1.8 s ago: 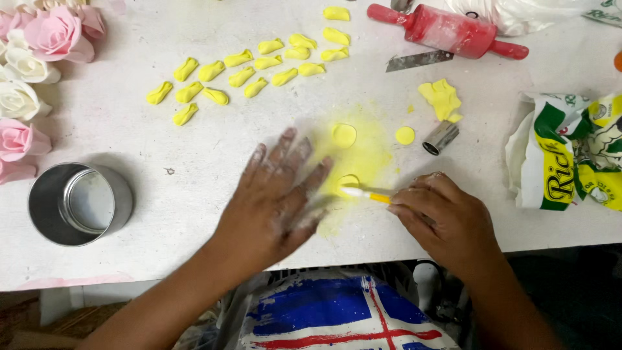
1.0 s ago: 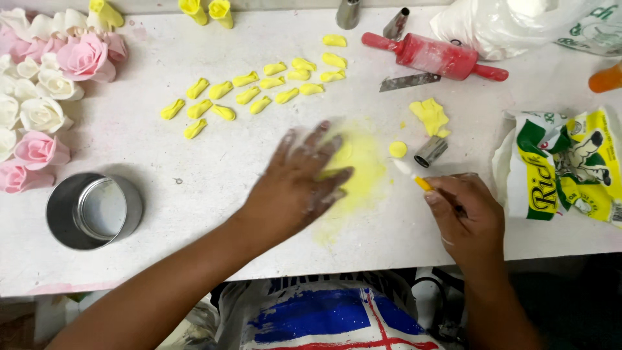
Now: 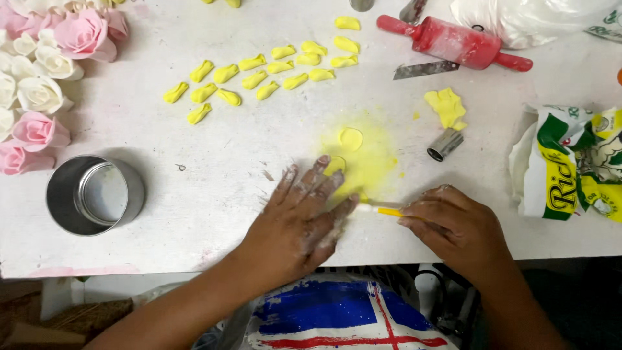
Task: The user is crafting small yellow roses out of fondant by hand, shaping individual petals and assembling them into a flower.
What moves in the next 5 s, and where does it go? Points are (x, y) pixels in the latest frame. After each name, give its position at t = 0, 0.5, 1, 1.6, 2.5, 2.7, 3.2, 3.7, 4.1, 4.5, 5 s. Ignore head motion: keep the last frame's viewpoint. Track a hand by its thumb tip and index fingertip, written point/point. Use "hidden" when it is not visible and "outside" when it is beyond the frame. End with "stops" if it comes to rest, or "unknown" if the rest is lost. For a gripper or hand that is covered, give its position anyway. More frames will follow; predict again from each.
yellow-handled modelling tool with white tips: (395, 212) (386, 217) (386, 206) (403, 210) (396, 194) (392, 216) (393, 211) (400, 217) (418, 190) (420, 192) (431, 189)
round yellow fondant petal: (374, 184) (358, 204) (358, 200) (360, 204) (365, 200) (363, 207) (360, 205) (360, 201) (359, 200) (365, 199) (365, 199)
left hand: (334, 236)/(356, 198) (343, 246)/(355, 211) (345, 232)/(357, 199) (344, 224)/(359, 185) (357, 216)/(370, 181) (344, 244)/(368, 213) (316, 226)/(333, 191) (330, 232)/(353, 199) (346, 237)/(356, 202) (354, 244)/(366, 198) (134, 215)/(103, 186)
right hand: (406, 222)/(402, 213) (399, 226)/(393, 221) (395, 213)/(394, 202) (414, 220)/(409, 206) (408, 197)/(400, 187) (399, 226)/(399, 218) (406, 217)/(399, 207) (405, 229)/(405, 212) (418, 197)/(420, 185) (420, 196)/(423, 184) (430, 188)/(435, 181)

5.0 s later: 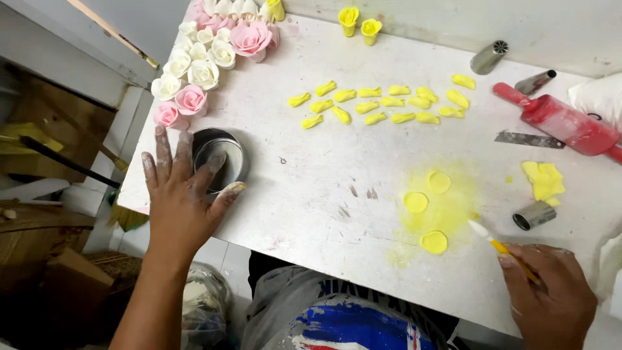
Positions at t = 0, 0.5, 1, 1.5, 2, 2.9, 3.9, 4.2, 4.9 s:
yellow-handled modelling tool with white tips: (507, 254) (502, 255) (449, 257) (439, 259) (464, 264) (464, 229) (440, 214) (468, 202) (452, 205)
steel piping nozzle used as a cutter: (534, 215) (534, 215) (534, 215) (534, 215) (534, 215) (534, 215) (534, 215) (549, 218) (577, 240)
left hand: (240, 188)/(222, 157) (287, 230)/(281, 173) (419, 292)/(439, 247) (415, 287)/(431, 254) (362, 240)/(374, 194) (350, 244)/(361, 188) (404, 255)/(421, 211) (433, 221)/(445, 170) (423, 222)/(436, 183)
right hand: (507, 252)/(514, 248) (508, 258)/(510, 249) (459, 264)/(457, 249) (451, 266)/(447, 246) (468, 269)/(461, 247) (470, 244)/(457, 230) (451, 228)/(440, 208) (479, 216)/(466, 195) (462, 215)/(456, 192)

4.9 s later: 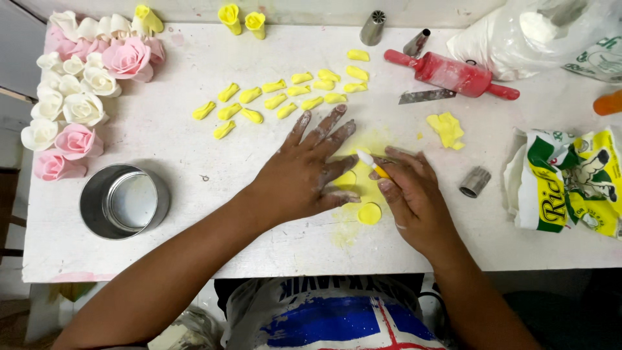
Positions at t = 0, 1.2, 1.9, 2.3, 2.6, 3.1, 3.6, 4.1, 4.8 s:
yellow-handled modelling tool with white tips: (383, 174) (402, 132) (396, 108) stops
rolled yellow fondant rose bud: (328, 75) (328, 75) hidden hidden hidden (357, 111) (336, 107) (336, 111) (342, 121)
left hand: (353, 200)/(356, 160) (333, 190)/(336, 162) (329, 80)/(328, 68) (315, 75)/(322, 63) (314, 78)/(323, 60) (346, 128)/(348, 97) (322, 120)/(320, 103) (317, 118)/(317, 102) (327, 127)/(326, 110)
right hand: (384, 183)/(375, 163) (389, 143)/(389, 104) (432, 67)/(423, 45) (427, 70)/(421, 52) (414, 75)/(411, 57) (376, 103)/(364, 88) (384, 143)/(379, 129) (376, 155)/(372, 137) (377, 150)/(373, 142)

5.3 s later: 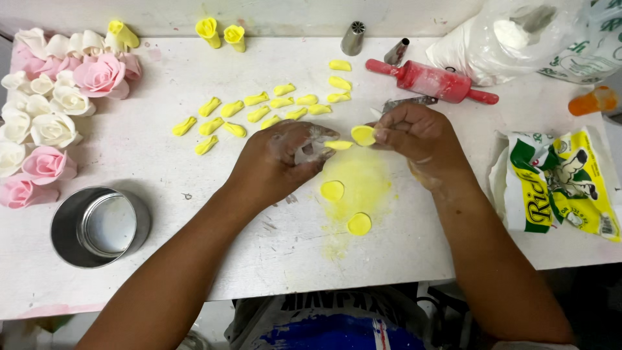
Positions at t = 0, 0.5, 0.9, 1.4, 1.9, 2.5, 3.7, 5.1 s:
round yellow fondant petal: (363, 135) (353, 153) (354, 158) (353, 160) (355, 160) (354, 157) (352, 148) (360, 135)
rolled yellow fondant rose bud: (338, 145) (348, 148) (347, 155) (347, 157) (349, 158) (349, 156) (345, 145) (359, 135)
left hand: (326, 150)/(323, 135) (336, 150)/(334, 141) (333, 158)/(334, 151) (332, 159)/(334, 152) (335, 161)/(336, 156) (334, 160)/(336, 154) (335, 151)/(336, 133) (357, 156)/(353, 133)
right hand: (377, 134)/(380, 126) (361, 140)/(356, 134) (359, 144)/(354, 138) (357, 148)/(353, 141) (357, 144)/(353, 140) (357, 142)/(354, 137) (365, 138)/(357, 123) (363, 146)/(364, 136)

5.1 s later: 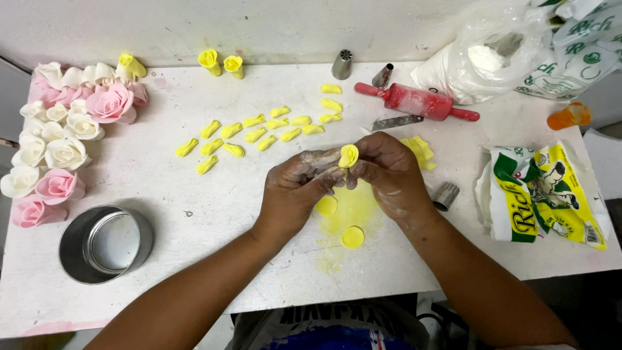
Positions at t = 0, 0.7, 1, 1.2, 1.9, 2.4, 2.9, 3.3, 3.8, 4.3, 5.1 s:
round yellow fondant petal: (349, 156) (342, 163) (343, 164) (340, 162) (348, 165) (354, 175) (355, 175) (355, 176) (351, 171) (352, 175) (342, 156)
rolled yellow fondant rose bud: (348, 156) (342, 163) (343, 164) (340, 162) (347, 165) (352, 175) (353, 175) (353, 176) (350, 171) (351, 175) (342, 156)
left hand: (346, 175)/(342, 154) (351, 184)/(342, 158) (350, 184)/(344, 156) (346, 179)/(342, 154) (344, 180)/(341, 159) (346, 185)/(347, 164) (346, 186)/(349, 163) (346, 183)/(349, 164) (345, 180)/(343, 162) (346, 186)/(345, 168) (343, 174)/(336, 149)
right hand: (353, 165)/(353, 155) (353, 166)/(353, 160) (354, 162)/(352, 162) (353, 161)/(349, 157) (384, 143)/(373, 147) (364, 165)/(367, 163) (366, 166)/(364, 166) (365, 163)/(363, 165) (363, 164)/(363, 168) (361, 165)/(360, 163) (354, 163)/(342, 163)

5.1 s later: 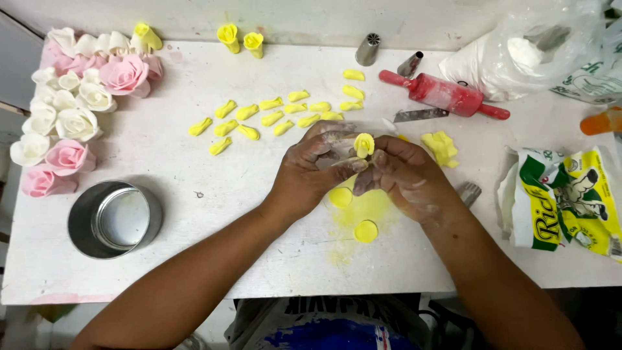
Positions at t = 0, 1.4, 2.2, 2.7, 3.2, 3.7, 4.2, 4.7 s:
round yellow fondant petal: (363, 145) (328, 116) (358, 157) (358, 163) (355, 165) (356, 165) (350, 154) (358, 154)
round yellow fondant petal: (340, 196) (342, 196) (366, 166) (366, 167) (363, 169) (365, 169) (355, 156) (362, 155)
rolled yellow fondant rose bud: (363, 146) (328, 117) (356, 158) (354, 163) (353, 165) (354, 164) (350, 154) (358, 155)
left hand: (365, 164)/(359, 137) (328, 135)/(319, 124) (351, 165)/(348, 142) (346, 169)/(346, 150) (342, 169)/(349, 150) (342, 168)/(352, 149) (352, 170)/(347, 154) (357, 174)/(358, 156)
right hand: (376, 154)/(362, 152) (355, 192)/(349, 185) (373, 156)/(370, 140) (374, 156)/(366, 138) (373, 161)/(368, 130) (374, 160)/(372, 128) (365, 172)/(364, 156) (365, 164)/(368, 157)

